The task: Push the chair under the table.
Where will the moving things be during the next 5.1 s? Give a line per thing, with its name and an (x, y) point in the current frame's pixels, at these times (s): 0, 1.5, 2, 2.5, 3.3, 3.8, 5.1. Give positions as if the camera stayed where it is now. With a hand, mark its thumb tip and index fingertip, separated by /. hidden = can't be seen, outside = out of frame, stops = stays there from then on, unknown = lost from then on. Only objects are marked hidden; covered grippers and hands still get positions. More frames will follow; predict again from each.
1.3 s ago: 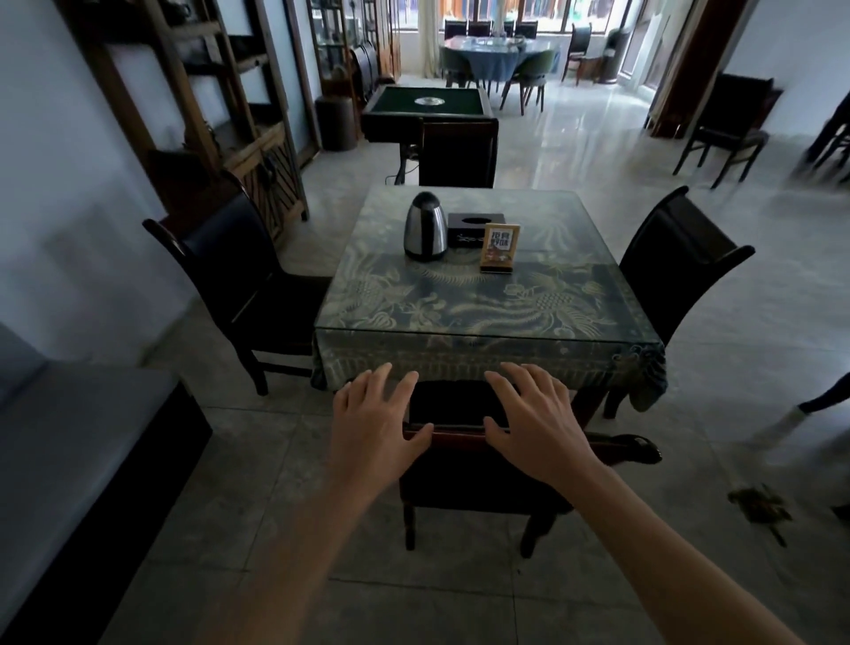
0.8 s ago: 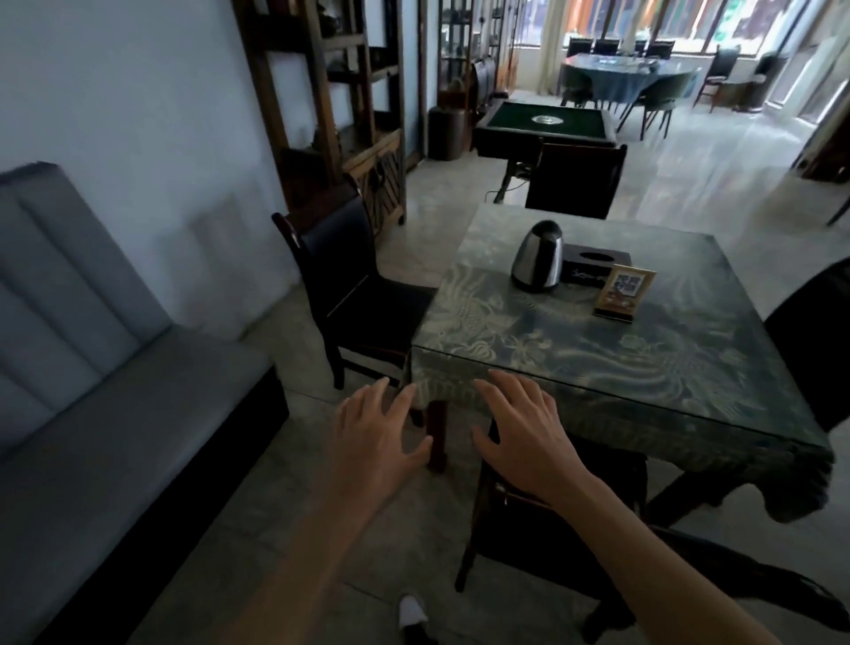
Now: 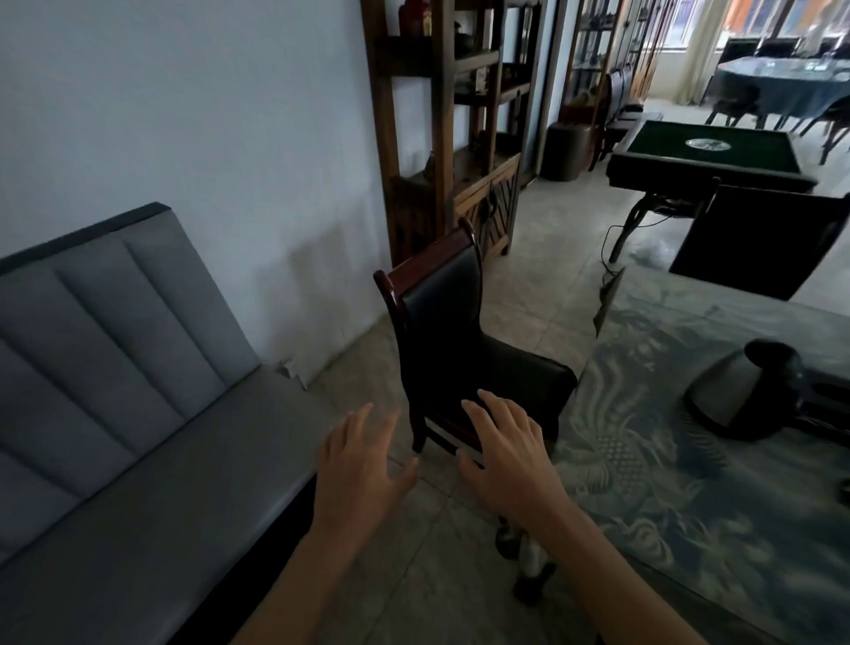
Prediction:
left hand: (416, 459)/(392, 408) (372, 222)/(362, 205) (393, 192)/(394, 180) (425, 192)/(438, 177) (479, 209)/(504, 203) (462, 218)/(487, 213) (454, 246)/(459, 257)
right hand: (459, 450)/(466, 399) (384, 222)/(391, 203) (402, 201)/(415, 189) (435, 203)/(455, 196) (479, 225)/(499, 228) (450, 228)/(461, 234) (418, 273)/(419, 284)

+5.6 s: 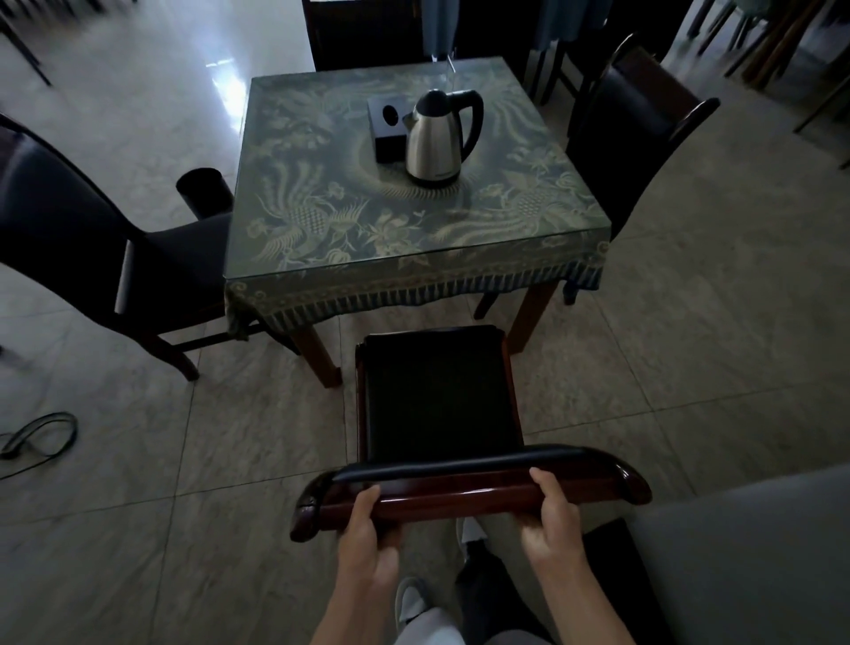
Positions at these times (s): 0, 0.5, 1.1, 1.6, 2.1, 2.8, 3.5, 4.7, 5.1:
dark wooden chair with black padding: (449, 444) (459, 387) (457, 349) (458, 329) (459, 326) (461, 333) (432, 373) stops
left hand: (384, 488)/(373, 477) (395, 423)/(387, 422) (400, 382)/(392, 381) (400, 353)/(393, 355) (400, 345)/(394, 346) (408, 350)/(409, 360) (443, 281)/(413, 246) (32, 301)/outside outside
right hand: (526, 471)/(526, 464) (523, 403)/(526, 398) (518, 360)/(522, 356) (512, 332)/(514, 330) (510, 329)/(515, 327) (507, 344)/(503, 358) (498, 271)/(505, 233) (76, 266)/(64, 221) outside

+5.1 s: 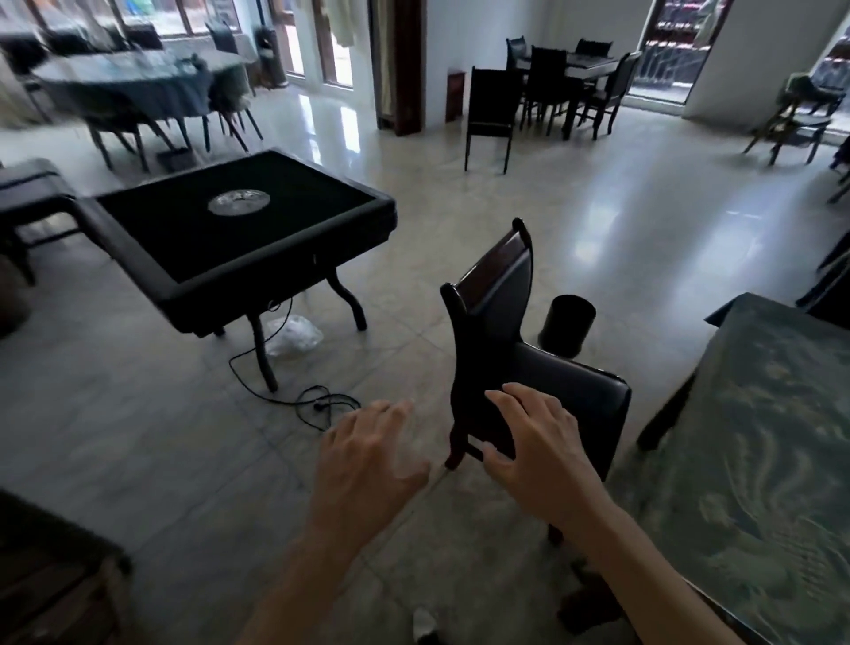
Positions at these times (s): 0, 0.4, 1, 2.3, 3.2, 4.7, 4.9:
left hand: (429, 462)/(408, 404) (377, 311)/(361, 284) (372, 225)/(365, 207) (499, 198)/(519, 184) (524, 226)/(556, 226) (523, 255)/(526, 264) (530, 257)/(533, 266)
right hand: (484, 444)/(492, 390) (412, 310)/(419, 281) (397, 229)/(407, 208) (510, 205)/(533, 202) (512, 236)/(530, 246) (496, 277)/(497, 295) (504, 275)/(503, 295)

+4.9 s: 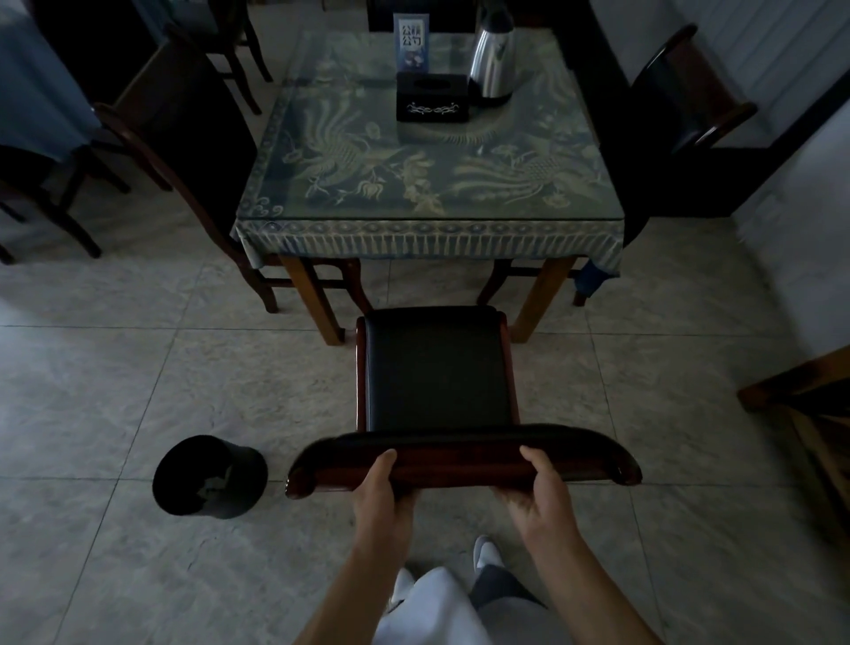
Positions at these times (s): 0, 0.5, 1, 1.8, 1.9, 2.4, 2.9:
dark wooden chair with black padding: (446, 419) (442, 396) (440, 368) (438, 335) (440, 334) (438, 323) (438, 319)
left hand: (399, 455)/(397, 448) (392, 417)/(395, 415) (390, 376)/(391, 377) (389, 323)/(387, 326) (391, 322)/(390, 324) (392, 304)/(394, 307) (390, 300)/(391, 307)
right hand: (512, 448)/(514, 441) (502, 414)/(500, 408) (494, 373)/(494, 370) (487, 318)/(488, 321) (487, 316)/(487, 319) (487, 299)/(485, 305) (490, 295)/(486, 303)

